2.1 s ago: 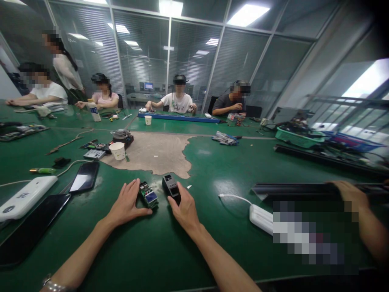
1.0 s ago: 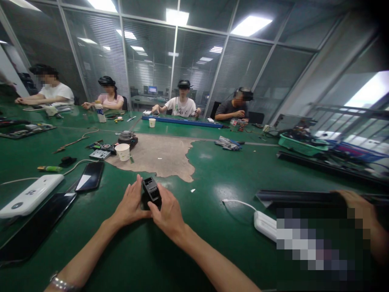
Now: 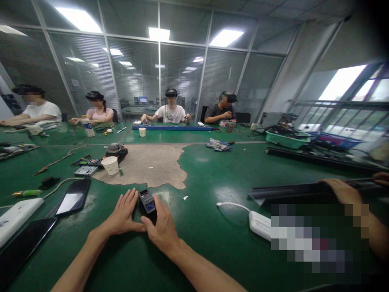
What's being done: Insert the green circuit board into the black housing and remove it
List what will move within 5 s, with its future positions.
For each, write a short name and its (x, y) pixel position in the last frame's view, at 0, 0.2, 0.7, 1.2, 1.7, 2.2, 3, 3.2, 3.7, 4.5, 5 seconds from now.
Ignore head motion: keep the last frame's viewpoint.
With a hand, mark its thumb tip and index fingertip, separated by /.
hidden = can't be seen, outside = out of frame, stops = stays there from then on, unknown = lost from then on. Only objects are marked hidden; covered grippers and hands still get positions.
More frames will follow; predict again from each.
black plastic housing: (148, 204) (148, 204) (161, 191) (168, 198) (170, 198) (148, 196) (147, 204) (147, 204) (168, 188) (166, 190) (149, 197)
right hand: (146, 219)/(154, 194) (146, 215)/(152, 194) (160, 200)/(166, 183) (168, 208)/(173, 189) (170, 206)/(174, 189) (148, 205)/(153, 186) (145, 219)/(153, 195) (147, 217)/(153, 195) (168, 196)/(172, 182) (166, 197)/(174, 182) (149, 203)/(156, 187)

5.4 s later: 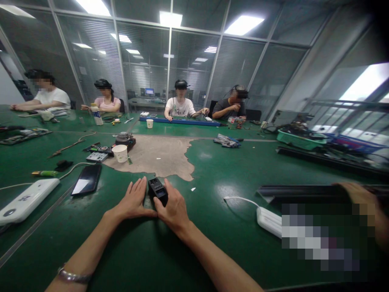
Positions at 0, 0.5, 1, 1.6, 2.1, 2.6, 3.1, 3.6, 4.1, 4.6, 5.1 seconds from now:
black plastic housing: (158, 191) (158, 193) (169, 180) (178, 184) (178, 181) (161, 186) (157, 192) (159, 189) (178, 182) (176, 185) (161, 184)
right hand: (158, 198)/(166, 178) (157, 204)/(166, 181) (168, 189)/(177, 172) (178, 194)/(185, 178) (178, 188)/(186, 173) (159, 194)/(168, 174) (157, 203)/(165, 181) (158, 199)/(166, 179) (179, 189)/(186, 173) (178, 191)/(184, 176) (164, 192)/(171, 174)

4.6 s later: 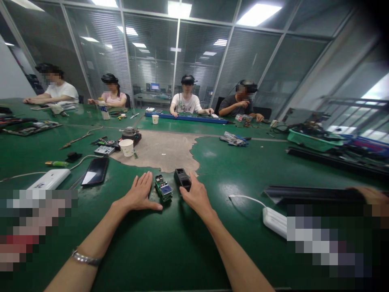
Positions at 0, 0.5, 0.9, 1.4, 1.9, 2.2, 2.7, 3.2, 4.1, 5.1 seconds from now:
black plastic housing: (182, 180) (168, 179) (162, 186) (162, 187) (178, 174) (185, 179) (180, 182) (174, 182) (161, 180) (170, 174)
right hand: (184, 187)/(190, 172) (171, 186)/(179, 169) (164, 195)/(170, 175) (162, 197)/(169, 178) (178, 180)/(187, 166) (186, 184)/(194, 170) (181, 189)/(186, 173) (175, 189)/(182, 173) (161, 188)/(163, 174) (168, 182)/(180, 164)

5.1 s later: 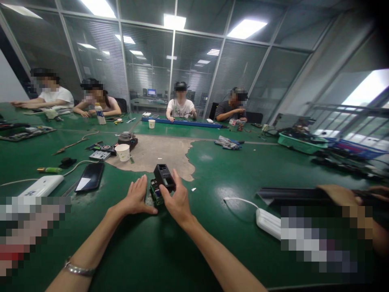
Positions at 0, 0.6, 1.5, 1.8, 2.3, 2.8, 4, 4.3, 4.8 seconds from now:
black plastic housing: (165, 178) (179, 188) (161, 184) (155, 186) (158, 189) (165, 178) (180, 187) (173, 182) (157, 187)
right hand: (163, 186)/(174, 168) (177, 197)/(186, 179) (160, 192)/(167, 173) (155, 197)/(159, 175) (153, 202)/(166, 178) (163, 187)/(173, 169) (179, 197)/(187, 179) (172, 190)/(181, 172) (157, 198)/(162, 176)

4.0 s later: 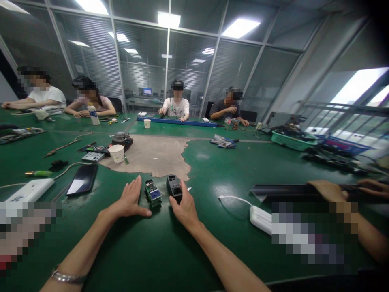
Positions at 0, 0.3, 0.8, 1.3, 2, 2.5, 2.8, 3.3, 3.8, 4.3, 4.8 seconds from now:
black plastic housing: (174, 187) (168, 183) (151, 188) (153, 192) (165, 177) (171, 182) (171, 182) (155, 186) (153, 192) (154, 192) (170, 177)
right hand: (173, 197)/(182, 179) (166, 190)/(175, 172) (151, 199)/(156, 177) (152, 202)/(164, 178) (165, 186)/(177, 168) (170, 191)/(180, 174) (171, 189)/(181, 173) (155, 194)/(165, 173) (153, 204)/(164, 179) (153, 204)/(163, 180) (169, 184)/(182, 168)

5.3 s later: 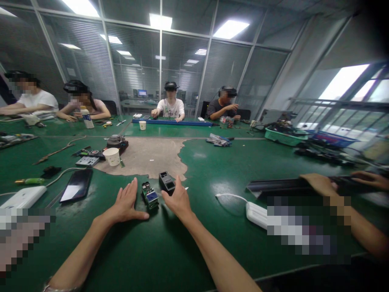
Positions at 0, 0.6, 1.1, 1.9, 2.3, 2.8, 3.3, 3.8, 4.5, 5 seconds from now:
black plastic housing: (167, 183) (156, 183) (149, 190) (150, 194) (165, 178) (167, 184) (167, 185) (154, 187) (150, 194) (150, 188)
right hand: (165, 191)/(179, 175) (156, 192)/(168, 171) (148, 200)/(159, 176) (147, 204)/(156, 181) (163, 184)/(175, 169) (165, 193)/(175, 175) (167, 192)/(178, 175) (154, 195)/(163, 172) (148, 206)/(158, 181) (151, 197)/(160, 176)

